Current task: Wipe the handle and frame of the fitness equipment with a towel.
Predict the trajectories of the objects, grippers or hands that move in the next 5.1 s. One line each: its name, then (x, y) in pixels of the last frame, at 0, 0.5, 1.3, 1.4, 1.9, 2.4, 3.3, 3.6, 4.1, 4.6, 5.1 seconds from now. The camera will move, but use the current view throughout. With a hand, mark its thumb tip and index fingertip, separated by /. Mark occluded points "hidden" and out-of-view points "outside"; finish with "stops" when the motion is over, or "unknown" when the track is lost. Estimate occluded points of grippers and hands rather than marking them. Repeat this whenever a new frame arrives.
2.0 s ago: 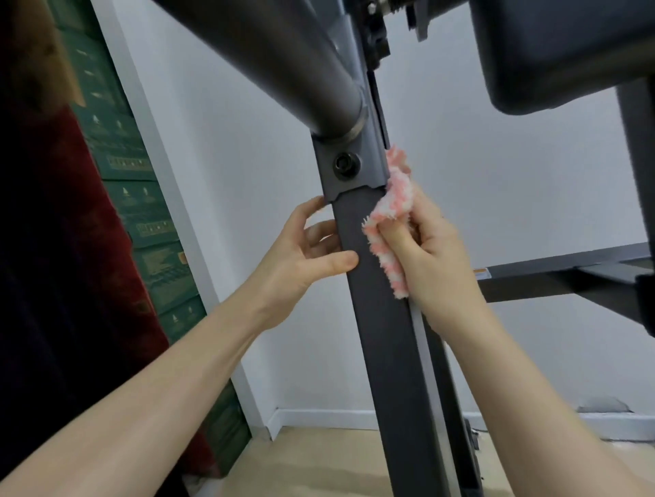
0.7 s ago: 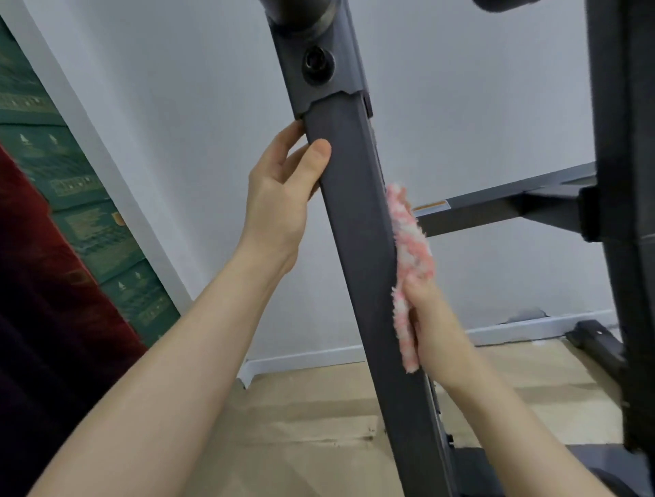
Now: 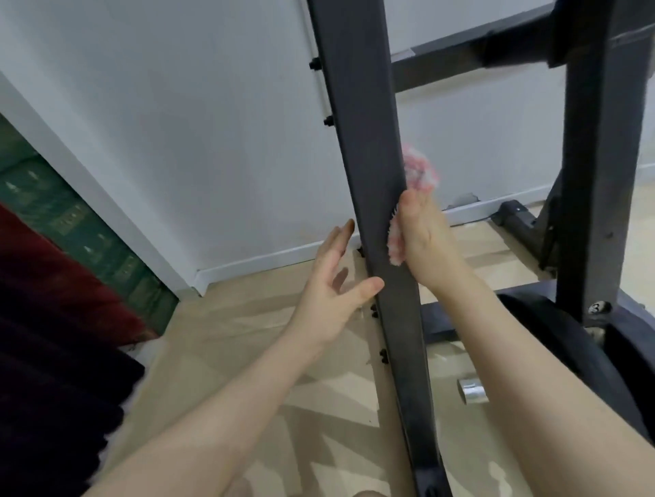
pink and white towel: (409, 190) (431, 363) (443, 423) (445, 435) (360, 404) (341, 352) (400, 326) (423, 316) (373, 87) (360, 15) outside
left hand: (386, 273)/(354, 216) (382, 282)/(357, 246) (394, 445)/(396, 405) (387, 447)/(395, 405) (345, 379)/(364, 353) (284, 317)/(304, 302) (358, 285)/(378, 276) (351, 297)/(371, 293) (344, 184)/(351, 155) (353, 190)/(354, 142) (255, 4)/outside
right hand: (398, 171)/(372, 186) (403, 364)/(396, 393) (424, 439)/(414, 435) (430, 452)/(416, 454) (359, 417)/(349, 401) (340, 364)/(341, 347) unknown

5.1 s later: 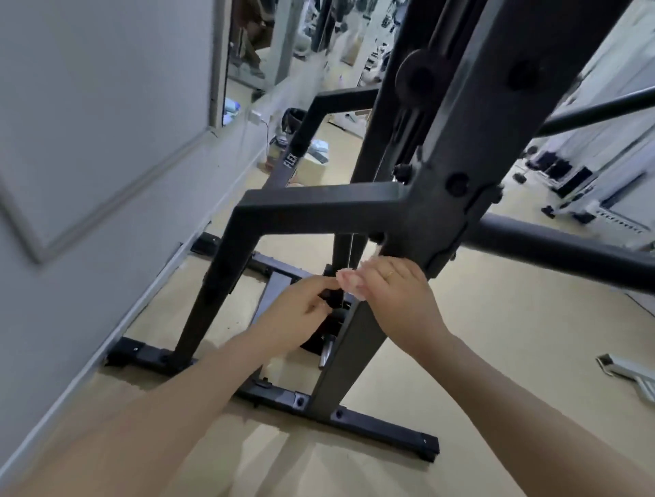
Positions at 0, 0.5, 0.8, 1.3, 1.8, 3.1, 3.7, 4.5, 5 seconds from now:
pink and white towel: (352, 282) (372, 196) (334, 189) (343, 189) (356, 206) (309, 206) (302, 194) (302, 225) (364, 192)
left hand: (319, 302)/(343, 281) (306, 224)/(302, 175) (294, 220)/(297, 184) (284, 213)/(305, 186) (284, 212)/(301, 181) (227, 217)/(243, 200) (235, 208)/(273, 190) (250, 192)/(293, 189) (253, 208)/(294, 187)
right hand: (360, 278)/(364, 273) (369, 226)/(367, 199) (309, 196)/(323, 192) (338, 179)/(348, 193) (332, 237)/(335, 202) (281, 185)/(303, 204) (275, 189)/(331, 183) (280, 191)/(329, 210) (331, 191)/(351, 187)

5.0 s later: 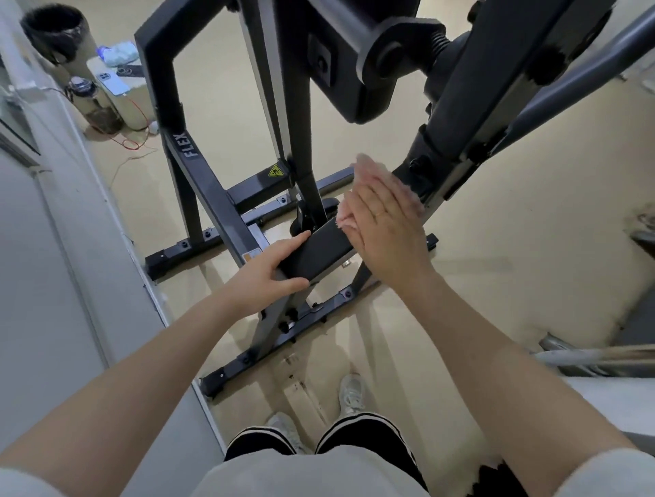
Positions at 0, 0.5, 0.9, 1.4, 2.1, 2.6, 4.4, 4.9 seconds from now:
pink and white towel: (377, 190) (373, 205) (329, 234) (294, 280) (347, 230) (328, 243) (269, 304) (270, 298)
left hand: (310, 278)/(312, 227) (310, 294)/(291, 256) (305, 296)/(283, 267) (251, 329)/(232, 312) (304, 297)/(277, 249) (312, 283)/(292, 241) (231, 380)/(232, 362) (283, 357)/(270, 321)
right hand: (353, 212)/(356, 188) (311, 224)/(334, 228) (298, 273)/(296, 251) (308, 303)/(271, 277) (355, 212)/(356, 202) (332, 229)/(337, 202) (283, 328)/(262, 313) (293, 324)/(277, 314)

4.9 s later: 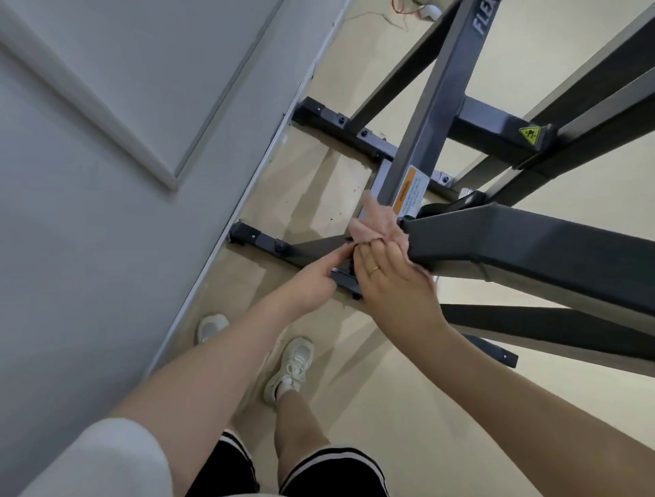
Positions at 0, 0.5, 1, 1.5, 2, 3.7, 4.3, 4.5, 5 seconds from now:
pink and white towel: (384, 230) (452, 214) (362, 227) (345, 230) (319, 240) (306, 242) (333, 287) (313, 271) (335, 262)
left hand: (323, 287)/(350, 247) (338, 282)/(368, 240) (283, 294)/(296, 257) (293, 272)/(306, 241) (308, 258)/(311, 241) (274, 248)/(283, 238) (307, 262)/(314, 241) (314, 264)/(316, 236) (312, 256)/(318, 239)
right hand: (373, 276)/(369, 249) (436, 260)/(441, 229) (344, 272)/(348, 239) (325, 263)/(325, 231) (316, 260)/(312, 242) (303, 257)/(306, 253) (336, 290)/(330, 295) (314, 252)/(311, 246) (308, 266)/(345, 242)

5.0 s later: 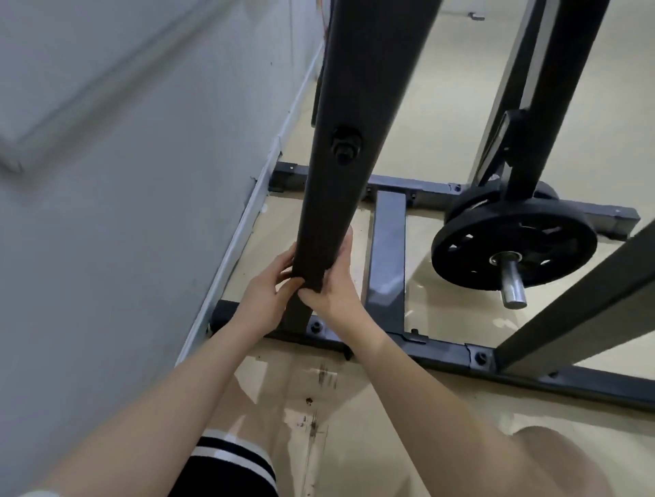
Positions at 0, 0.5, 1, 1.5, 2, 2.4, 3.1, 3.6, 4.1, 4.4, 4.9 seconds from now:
pink and white towel: (338, 261) (353, 248) (356, 212) (362, 176) (353, 232) (324, 267) (311, 313) (315, 303) (359, 214) (360, 217) (420, 74)
left hand: (301, 273)/(303, 244) (317, 248)/(298, 205) (318, 206)/(310, 170) (324, 206)/(314, 172) (319, 224)/(298, 184) (335, 289)/(297, 256) (300, 289)/(306, 273) (299, 290)/(298, 272) (299, 281)/(283, 253) (328, 173)/(339, 126) (345, 166)/(314, 104)
right hand: (298, 288)/(340, 215) (347, 235)/(338, 203) (336, 199)/(342, 166) (333, 205)/(347, 141) (341, 245)/(341, 216) (322, 257)/(316, 234) (320, 289)/(307, 290) (317, 269)/(296, 276) (350, 200)/(352, 168) (351, 207)/(347, 174) (421, 113)/(366, 105)

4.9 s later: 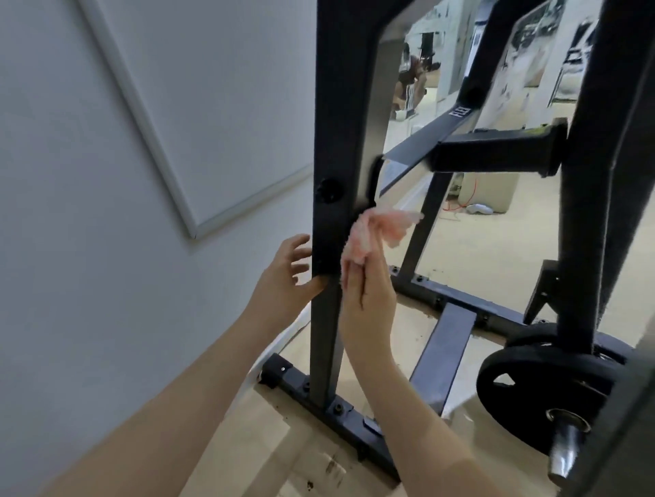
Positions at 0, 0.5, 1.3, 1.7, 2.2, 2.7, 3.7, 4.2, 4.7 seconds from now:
pink and white towel: (370, 234) (416, 198) (382, 141) (390, 112) (383, 189) (381, 214) (333, 359) (332, 370) (324, 391)
left hand: (328, 273)/(320, 236) (344, 167)/(320, 87) (346, 165)/(324, 93) (349, 164)/(328, 89) (305, 194)/(308, 161) (331, 253)/(306, 196) (328, 338)/(328, 311) (318, 351)/(322, 325) (316, 368)/(323, 353)
right hand: (353, 256)/(346, 242) (422, 206)/(396, 210) (368, 109)/(370, 102) (382, 80)/(362, 91) (379, 178)/(355, 188) (349, 226)/(373, 204) (342, 326)/(334, 316) (344, 343)/(330, 341) (340, 360)/(325, 365)

